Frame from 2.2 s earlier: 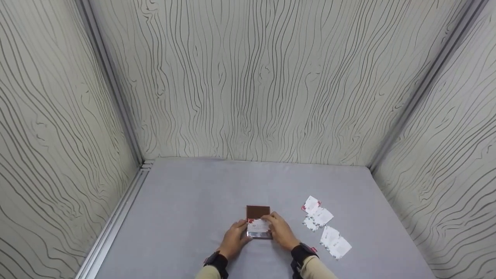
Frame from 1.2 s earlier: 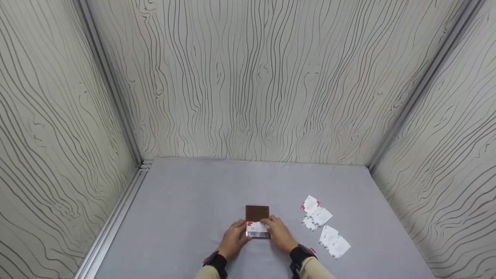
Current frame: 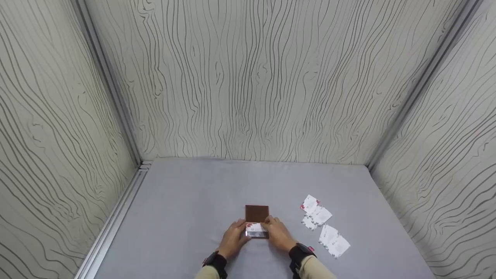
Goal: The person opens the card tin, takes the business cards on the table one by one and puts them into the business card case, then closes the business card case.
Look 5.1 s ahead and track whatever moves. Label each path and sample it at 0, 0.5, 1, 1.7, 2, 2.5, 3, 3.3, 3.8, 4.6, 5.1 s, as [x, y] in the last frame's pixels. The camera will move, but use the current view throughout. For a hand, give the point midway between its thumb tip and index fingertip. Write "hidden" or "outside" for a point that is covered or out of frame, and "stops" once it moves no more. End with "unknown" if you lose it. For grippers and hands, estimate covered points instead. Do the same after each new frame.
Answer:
white business card with green leaves: [338, 246] [338, 246] [338, 246] [335, 249] [334, 249] [336, 247] [336, 248] [337, 248] [336, 243] [305, 234] [286, 226]
right hand: [271, 235] [279, 233] [297, 235] [328, 243] [337, 247] [340, 249] [341, 244] [344, 239] [346, 237] [318, 231] [301, 226]

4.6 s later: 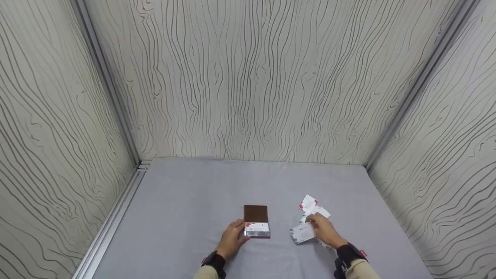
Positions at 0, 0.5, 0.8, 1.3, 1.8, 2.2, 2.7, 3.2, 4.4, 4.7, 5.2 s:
white business card with green leaves: [303, 233] [284, 226] [277, 223] [266, 223] [259, 224] [257, 225] stops
right hand: [316, 230] [300, 225] [291, 223] [280, 224] [272, 225] [269, 226] [270, 227] [266, 234] [268, 238] [277, 236] [298, 238]

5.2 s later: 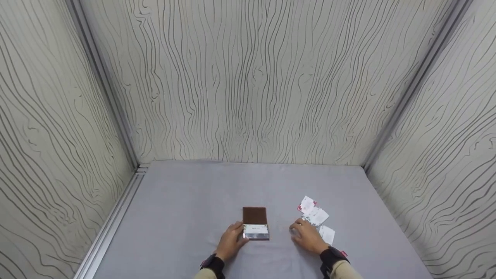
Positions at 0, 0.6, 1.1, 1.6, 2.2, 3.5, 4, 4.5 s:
white business card with green leaves: [327, 235] [322, 234] [323, 239] [325, 242] [326, 241] [299, 234] [289, 231] [282, 230]
right hand: [297, 239] [322, 241] [329, 245] [331, 242] [335, 234] [310, 229] [301, 227] [294, 225]

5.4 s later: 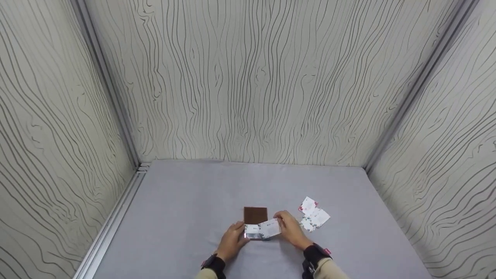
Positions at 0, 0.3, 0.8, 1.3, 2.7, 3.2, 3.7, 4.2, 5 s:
white business card with green leaves: [269, 229] [264, 225] [257, 225] stops
right hand: [283, 225] [279, 223] [273, 225] [273, 227] [267, 235] [268, 235] [268, 237] [279, 232] [322, 229]

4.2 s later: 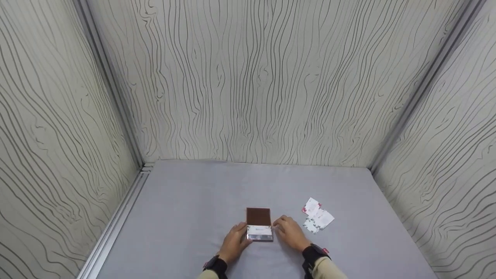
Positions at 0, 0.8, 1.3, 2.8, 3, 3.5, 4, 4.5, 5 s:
white business card with green leaves: [322, 219] [323, 218] [319, 221] [322, 233] [321, 233] [319, 233] [314, 230] [303, 227] [292, 223]
right hand: [282, 234] [325, 231] [326, 234] [333, 228] [333, 229] [331, 231] [327, 228] [317, 223] [306, 222]

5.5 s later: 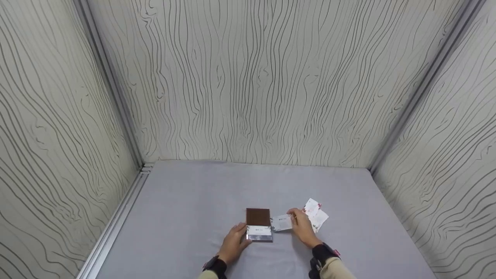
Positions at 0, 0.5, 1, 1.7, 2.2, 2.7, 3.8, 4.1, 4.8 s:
white business card with green leaves: [283, 222] [276, 222] [260, 225] [259, 227] stops
right hand: [296, 222] [290, 221] [276, 226] [274, 228] [272, 230] [273, 233] [273, 236] [279, 232] [308, 227]

